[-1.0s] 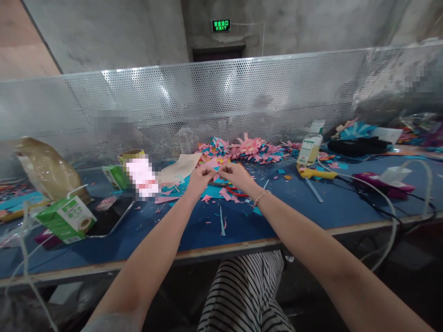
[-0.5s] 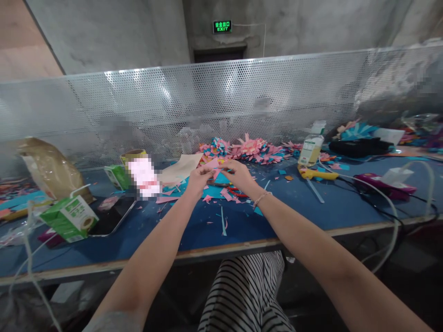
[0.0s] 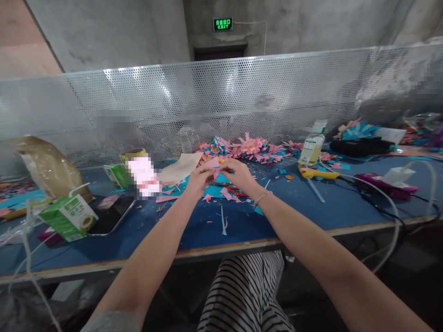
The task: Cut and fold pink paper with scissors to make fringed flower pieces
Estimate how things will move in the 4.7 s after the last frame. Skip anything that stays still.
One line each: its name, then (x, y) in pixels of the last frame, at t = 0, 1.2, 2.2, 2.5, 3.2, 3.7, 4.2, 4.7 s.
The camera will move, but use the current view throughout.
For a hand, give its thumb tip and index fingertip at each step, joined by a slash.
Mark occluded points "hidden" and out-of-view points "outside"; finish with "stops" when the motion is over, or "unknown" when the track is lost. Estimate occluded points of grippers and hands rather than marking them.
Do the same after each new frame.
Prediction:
left hand: (217, 171)/(214, 171) (221, 171)/(218, 169) (222, 174)/(220, 179) (219, 170)/(216, 178) (220, 172)/(216, 173) (219, 172)/(216, 172) (220, 173)/(218, 172) (223, 174)/(221, 172)

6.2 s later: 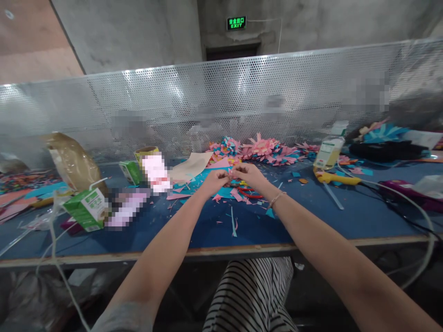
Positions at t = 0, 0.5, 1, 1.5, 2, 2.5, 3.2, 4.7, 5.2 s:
small pink paper piece: (229, 173) (235, 172) (231, 171) (231, 171) (230, 171) (225, 166) stops
left hand: (235, 178)/(230, 182) (235, 176)/(230, 182) (234, 175)/(229, 180) (235, 173)/(229, 180) (235, 172)/(231, 179) (228, 171)/(227, 169) stops
right hand: (232, 173)/(233, 175) (234, 167)/(237, 174) (232, 172)/(233, 172) (233, 172)/(234, 172) (232, 170)/(234, 172) (233, 170)/(231, 165) (233, 170)/(233, 171) (234, 169)/(231, 169) (234, 170)/(229, 170)

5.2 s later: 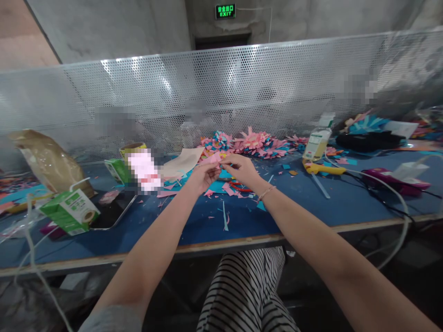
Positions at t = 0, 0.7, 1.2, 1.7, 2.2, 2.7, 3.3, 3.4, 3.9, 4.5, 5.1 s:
small pink paper piece: (215, 159) (215, 159) (215, 160) (217, 163) (216, 160) (217, 162) (218, 171) (219, 169) (217, 162) stops
right hand: (223, 165)/(219, 165) (223, 168)/(216, 168) (226, 170)/(216, 170) (226, 168)/(219, 169) (225, 165)/(224, 170) (221, 167)/(228, 173) (223, 170)/(223, 173) (223, 168)/(222, 168) (225, 163)/(224, 161) (225, 163)/(225, 162) (225, 166)/(226, 165)

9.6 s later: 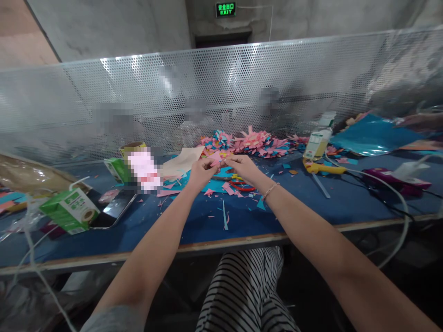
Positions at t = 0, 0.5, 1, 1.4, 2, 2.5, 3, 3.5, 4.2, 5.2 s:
small pink paper piece: (215, 160) (215, 159) (217, 160) (219, 164) (220, 165) stops
left hand: (222, 167)/(219, 170) (221, 163)/(219, 167) (222, 166)/(221, 161) (225, 168)/(220, 166) (224, 168)/(221, 171) stops

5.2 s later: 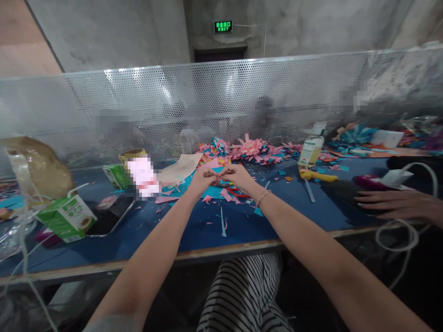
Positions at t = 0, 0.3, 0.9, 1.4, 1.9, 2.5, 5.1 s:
left hand: (220, 178)/(218, 177) (220, 177)/(217, 176) (222, 175)/(219, 175) (222, 175)/(219, 177) (222, 174)/(219, 176) (221, 177)/(219, 178) (192, 188)/(188, 184)

